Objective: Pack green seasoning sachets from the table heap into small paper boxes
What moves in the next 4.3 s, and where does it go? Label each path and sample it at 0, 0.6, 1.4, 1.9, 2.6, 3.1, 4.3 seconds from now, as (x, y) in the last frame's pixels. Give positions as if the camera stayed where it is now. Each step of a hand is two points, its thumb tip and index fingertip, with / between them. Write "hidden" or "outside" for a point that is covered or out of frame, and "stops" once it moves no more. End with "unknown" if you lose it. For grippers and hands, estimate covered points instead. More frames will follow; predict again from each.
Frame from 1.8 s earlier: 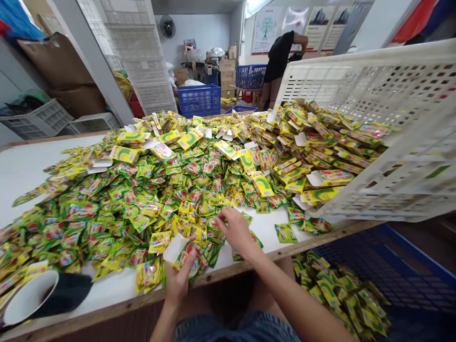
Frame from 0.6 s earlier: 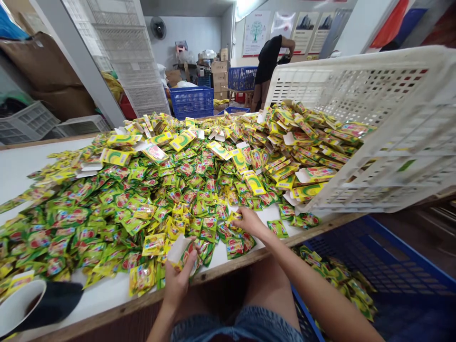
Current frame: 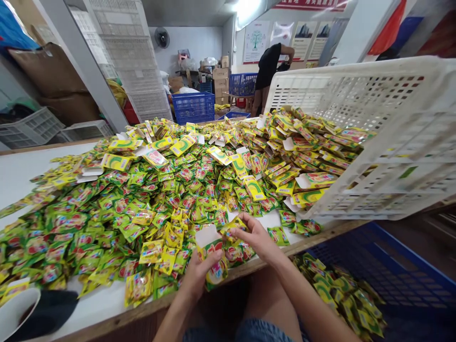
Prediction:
small yellow-green paper box: (213, 258) (214, 258) (217, 272) (214, 260) (211, 260) (208, 257) (269, 261)
bunch of green and yellow seasoning sachets: (233, 229) (228, 236) (220, 249) (219, 244) hidden hidden hidden
left hand: (220, 249)/(222, 237) (226, 252)/(225, 241) (234, 266)/(229, 261) (228, 258)/(227, 250) (209, 260)/(209, 253) (204, 253)/(206, 249) (192, 260)/(193, 248)
right hand: (234, 228)/(237, 223) (232, 233)/(225, 231) (229, 250)/(216, 250) (221, 244)/(220, 239) (217, 254)/(212, 254) (214, 243)/(210, 247) (267, 252)/(262, 250)

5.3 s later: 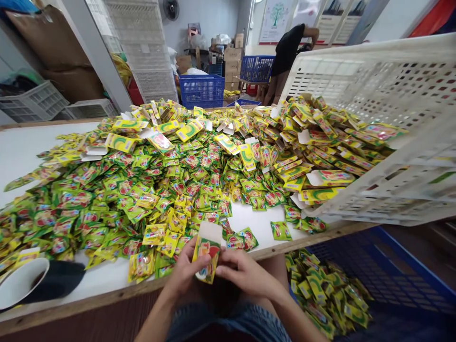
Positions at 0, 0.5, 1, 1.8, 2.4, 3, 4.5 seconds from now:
small yellow-green paper box: (207, 256) (191, 248) (190, 247) (192, 247) (215, 248) (214, 249) (211, 246)
bunch of green and yellow seasoning sachets: hidden (226, 195) (240, 198) (249, 238) (233, 213) (221, 228) hidden
left hand: (208, 253)/(210, 235) (195, 247)/(200, 241) (193, 246)/(199, 240) (198, 250)/(201, 242) (223, 248)/(223, 241) (224, 247)/(220, 247) (211, 242)/(207, 236)
right hand: (215, 271)/(206, 272) (225, 200)/(222, 193) (239, 195)/(239, 195) (252, 245)/(248, 234) (229, 219)/(233, 212) (223, 233)/(218, 224) (219, 236)/(213, 236)

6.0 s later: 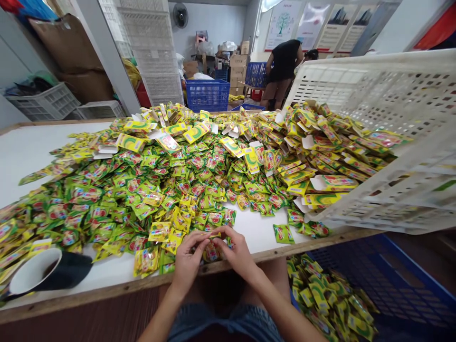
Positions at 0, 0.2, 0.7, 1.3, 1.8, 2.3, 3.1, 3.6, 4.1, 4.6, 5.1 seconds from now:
small yellow-green paper box: (252, 160) (252, 160) (252, 160) (249, 159) (250, 174) (197, 250) (195, 252) (216, 257) (215, 254) (222, 266) (221, 266)
small yellow-green paper box: hidden hidden hidden hidden (265, 165) (267, 193) stops
bunch of green and yellow seasoning sachets: hidden hidden hidden hidden hidden (240, 198) (240, 240) (238, 240) (236, 231) (237, 232) (229, 246)
left hand: (208, 241)/(211, 238) (208, 245)/(210, 235) (176, 216)/(177, 208) (185, 238)/(188, 232) (185, 238)/(187, 230) (211, 246)/(210, 236) (203, 245)/(201, 236) (225, 250)/(224, 240) (225, 245)/(223, 236) (236, 257)/(231, 252) (238, 265)/(233, 257)
right hand: (216, 240)/(213, 236) (217, 239)/(212, 238) (292, 241)/(287, 236) (246, 165)/(255, 160) (261, 178)/(261, 176) (238, 200)/(233, 195) (238, 237)/(242, 235) (236, 241)/(244, 244) (234, 236)/(234, 234) (235, 239)/(236, 235) (231, 252)/(230, 243)

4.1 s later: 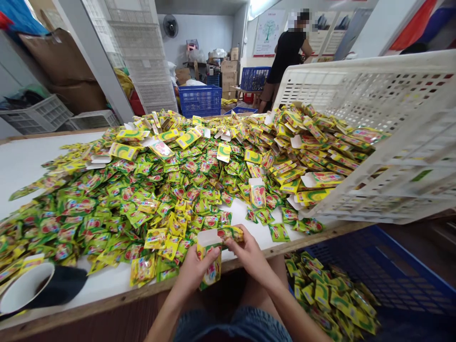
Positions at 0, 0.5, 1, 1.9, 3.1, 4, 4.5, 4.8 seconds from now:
small yellow-green paper box: (209, 256) (216, 268) (215, 268) (213, 244) (211, 247) hidden hidden hidden
small yellow-green paper box: (258, 194) (258, 194) (258, 194) (258, 194) (258, 194) (257, 193) (201, 248) (193, 245)
bunch of green and yellow seasoning sachets: (230, 233) (230, 233) (223, 247) hidden hidden hidden hidden hidden
left hand: (220, 247)/(219, 238) (230, 259)/(226, 254) (233, 266)/(228, 259) (214, 240)/(212, 233) (211, 234)/(212, 235) (205, 247)/(208, 244) (206, 247)/(206, 232) (200, 243)/(200, 232)
right hand: (228, 237)/(229, 236) (228, 240)/(229, 236) (225, 254)/(224, 244) (221, 236)/(218, 231) (218, 233)/(215, 234) (256, 202)/(265, 193) unknown

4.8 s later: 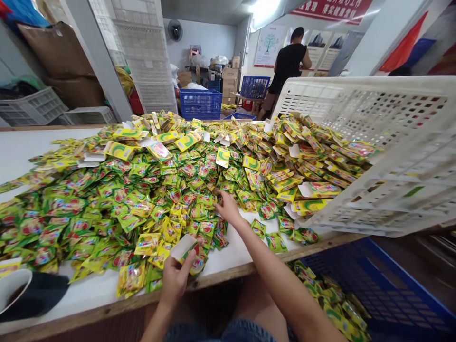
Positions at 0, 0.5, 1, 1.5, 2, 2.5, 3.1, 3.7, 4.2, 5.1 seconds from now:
small yellow-green paper box: (190, 255) (190, 255) (190, 255) (190, 257) (206, 252) (209, 269) (213, 255) stops
bunch of green and yellow seasoning sachets: (217, 195) (238, 209) (233, 204) (231, 208) (236, 217) (217, 237) hidden hidden hidden hidden
left hand: (196, 252)/(196, 239) (195, 251)/(195, 238) (195, 252)/(194, 238) (197, 253)/(195, 239) (221, 240)/(218, 243) (230, 255)/(224, 254) (224, 252)/(222, 241) (210, 252)/(204, 237) (210, 252)/(209, 241) (210, 253)/(214, 248)
right hand: (218, 204)/(218, 193) (245, 207)/(245, 206) (240, 204)/(240, 196) (227, 211)/(234, 208) (238, 210)/(231, 213) (221, 239)/(219, 240) (216, 252)/(216, 255) (221, 246)/(214, 244) (223, 243)/(220, 239) (221, 248)/(217, 246)

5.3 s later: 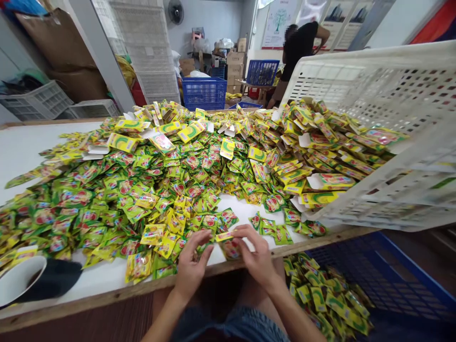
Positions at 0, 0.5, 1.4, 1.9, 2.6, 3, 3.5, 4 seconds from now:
small yellow-green paper box: (333, 181) (333, 181) (192, 235) (223, 227) (224, 223) stops
bunch of green and yellow seasoning sachets: hidden hidden (257, 219) (246, 227) (221, 239) (217, 241) (214, 239) (222, 240)
left hand: (210, 244)/(211, 232) (207, 242)/(210, 238) (193, 244)/(197, 224) (231, 239)/(219, 214) (215, 242)/(218, 250) (207, 237)/(208, 246) (218, 243)/(215, 239) (231, 255)/(223, 255)
right hand: (243, 237)/(236, 238) (283, 190)/(287, 184) (255, 213)/(262, 215) (244, 220)/(244, 220) (228, 237)/(227, 235) (226, 237)/(230, 244) (224, 244)/(227, 243) (230, 235)/(227, 243)

